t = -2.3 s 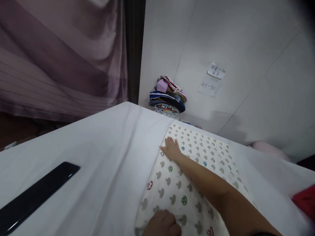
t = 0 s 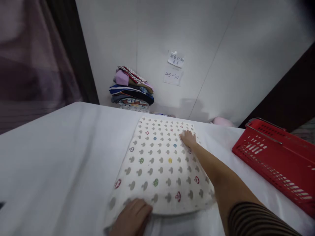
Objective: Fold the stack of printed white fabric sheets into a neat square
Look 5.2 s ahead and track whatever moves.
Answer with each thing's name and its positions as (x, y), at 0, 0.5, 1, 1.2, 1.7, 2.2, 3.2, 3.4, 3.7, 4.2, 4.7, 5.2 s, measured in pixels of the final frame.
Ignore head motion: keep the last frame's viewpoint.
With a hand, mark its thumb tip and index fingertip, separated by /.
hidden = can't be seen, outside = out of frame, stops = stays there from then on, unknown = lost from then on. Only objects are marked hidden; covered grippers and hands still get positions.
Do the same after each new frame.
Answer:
white mushroom-print cloth: (163, 152) (163, 152) (175, 155) (176, 155) (178, 156) stops
left hand: (143, 216)/(153, 211) (149, 213)/(152, 202) (152, 219)/(153, 208) (139, 231)/(144, 214) (114, 228)/(118, 221) (113, 233)/(119, 230) outside/(116, 231) (114, 235)/(116, 233) outside/(109, 235) (108, 235)/(110, 221) outside outside/(117, 229)
right hand: (180, 136)/(183, 132) (186, 204)/(180, 185) (162, 217)/(157, 210) (164, 217)/(158, 209) (164, 217)/(157, 209) (164, 216)/(156, 208) (163, 219)/(156, 211) (163, 218)/(156, 210) (162, 223)/(156, 214) (163, 220)/(155, 212) (162, 223)/(154, 215) (141, 228)/(140, 225)

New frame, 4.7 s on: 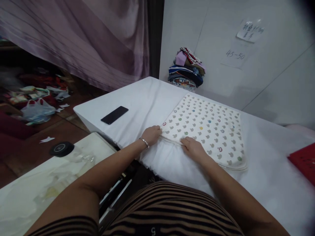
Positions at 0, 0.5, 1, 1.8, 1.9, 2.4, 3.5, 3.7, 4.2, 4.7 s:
left hand: (158, 135)/(160, 137) (158, 135)/(162, 135) (158, 135)/(162, 132) (157, 135)/(161, 133) (157, 135)/(161, 133) (158, 136)/(163, 132) (167, 138)/(166, 140) (167, 138)/(166, 141) (167, 136)/(168, 138) (162, 137)/(165, 131)
right hand: (183, 145)/(180, 142) (173, 138)/(172, 139) (174, 131)/(173, 132) (171, 142)/(172, 141) (171, 143)/(172, 141) (172, 140)/(171, 140) (173, 138)/(173, 139) (173, 138)/(173, 139) (172, 141)/(171, 140) (173, 138)/(172, 138)

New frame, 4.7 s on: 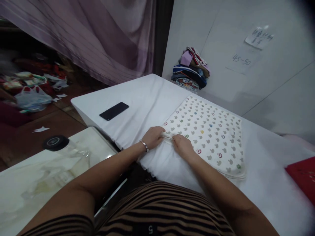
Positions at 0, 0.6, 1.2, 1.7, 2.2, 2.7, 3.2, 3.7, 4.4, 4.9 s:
left hand: (162, 138)/(166, 132) (160, 135)/(160, 132) (160, 133)/(160, 132) (168, 143)/(167, 144) (168, 140)/(167, 141) (169, 139)/(168, 140) (157, 134)/(159, 136) (157, 134)/(156, 132) (159, 134)/(161, 130) (159, 132)/(160, 131)

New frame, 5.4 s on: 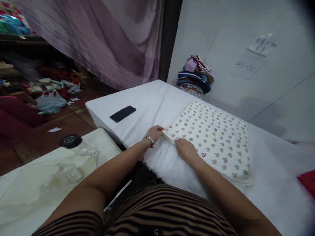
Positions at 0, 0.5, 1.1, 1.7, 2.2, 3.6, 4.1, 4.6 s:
white mushroom-print cloth: (213, 134) (213, 133) (208, 129) (210, 127) (209, 127) hidden (205, 128) (205, 128)
left hand: (163, 134)/(164, 131) (160, 136)/(162, 135) (169, 145)/(173, 136) (169, 143)/(176, 133) (169, 141)/(177, 133) (176, 129)/(177, 123) (183, 111)/(179, 114) (185, 108)/(180, 110)
right hand: (178, 146)/(175, 143) (176, 146)/(174, 145) (175, 147)/(174, 144) (252, 186)/(248, 176) (249, 172)/(243, 179) unknown

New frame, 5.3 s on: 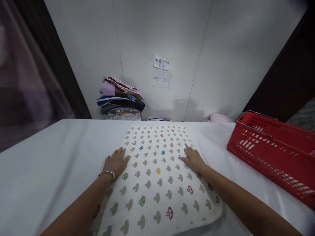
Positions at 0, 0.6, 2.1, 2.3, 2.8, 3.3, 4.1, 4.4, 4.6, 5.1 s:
right hand: (181, 157)/(184, 149) (172, 141)/(176, 135) (154, 133)/(156, 128) (143, 135)/(146, 129) (130, 136)/(133, 131) (122, 137)/(127, 133) (120, 147)/(124, 140) (125, 150)/(128, 143) (144, 165)/(146, 153) (181, 182)/(181, 168)

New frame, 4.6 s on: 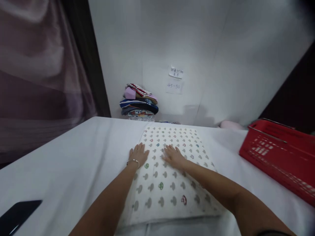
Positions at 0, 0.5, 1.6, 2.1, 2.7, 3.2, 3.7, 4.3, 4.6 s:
white mushroom-print cloth: (170, 157) (170, 157) (174, 158) (173, 155) stops
left hand: (148, 151)/(145, 145) (157, 170)/(154, 158) (231, 222)/(229, 208) (236, 198)/(229, 196) (226, 194)/(228, 199) (226, 193)/(227, 195) (231, 193)/(230, 194) (227, 194)/(228, 195) (228, 195)/(229, 195)
right hand: (163, 157)/(163, 148) (195, 175)/(194, 164) (240, 199)/(238, 200) (236, 195)/(237, 202) (234, 194)/(238, 201) (233, 195)/(234, 199) (237, 196)/(241, 201) (239, 193)/(240, 197) (235, 194)/(238, 199)

